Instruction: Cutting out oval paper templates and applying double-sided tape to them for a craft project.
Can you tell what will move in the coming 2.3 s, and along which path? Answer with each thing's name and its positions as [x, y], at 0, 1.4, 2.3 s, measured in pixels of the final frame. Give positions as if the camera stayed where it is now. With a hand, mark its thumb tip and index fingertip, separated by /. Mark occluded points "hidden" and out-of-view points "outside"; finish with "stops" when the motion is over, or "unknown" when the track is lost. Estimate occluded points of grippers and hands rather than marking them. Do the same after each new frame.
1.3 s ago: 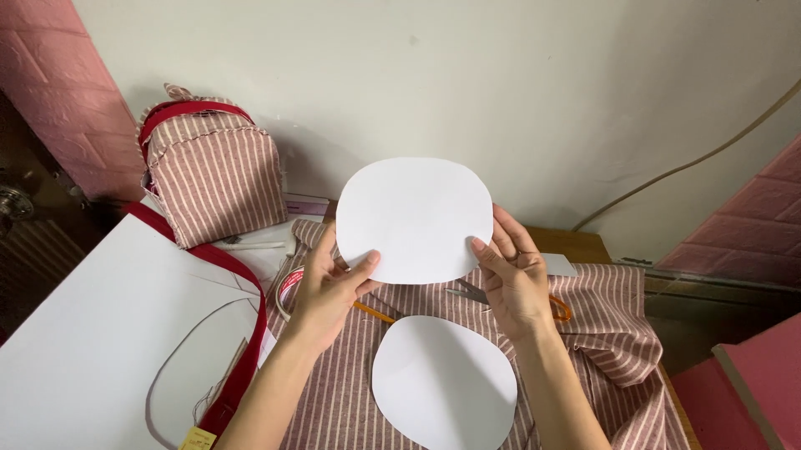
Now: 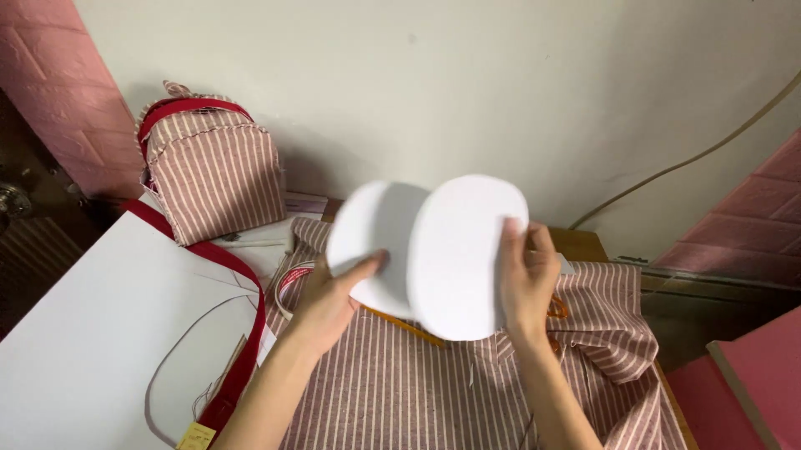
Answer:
white oval paper template: [466, 257] [449, 294] [413, 257]
left hand: [377, 248]/[372, 229] [428, 289]/[400, 329] [400, 256]/[367, 202]
right hand: [507, 228]/[502, 231] [518, 237]/[508, 298] [449, 253]/[467, 221]

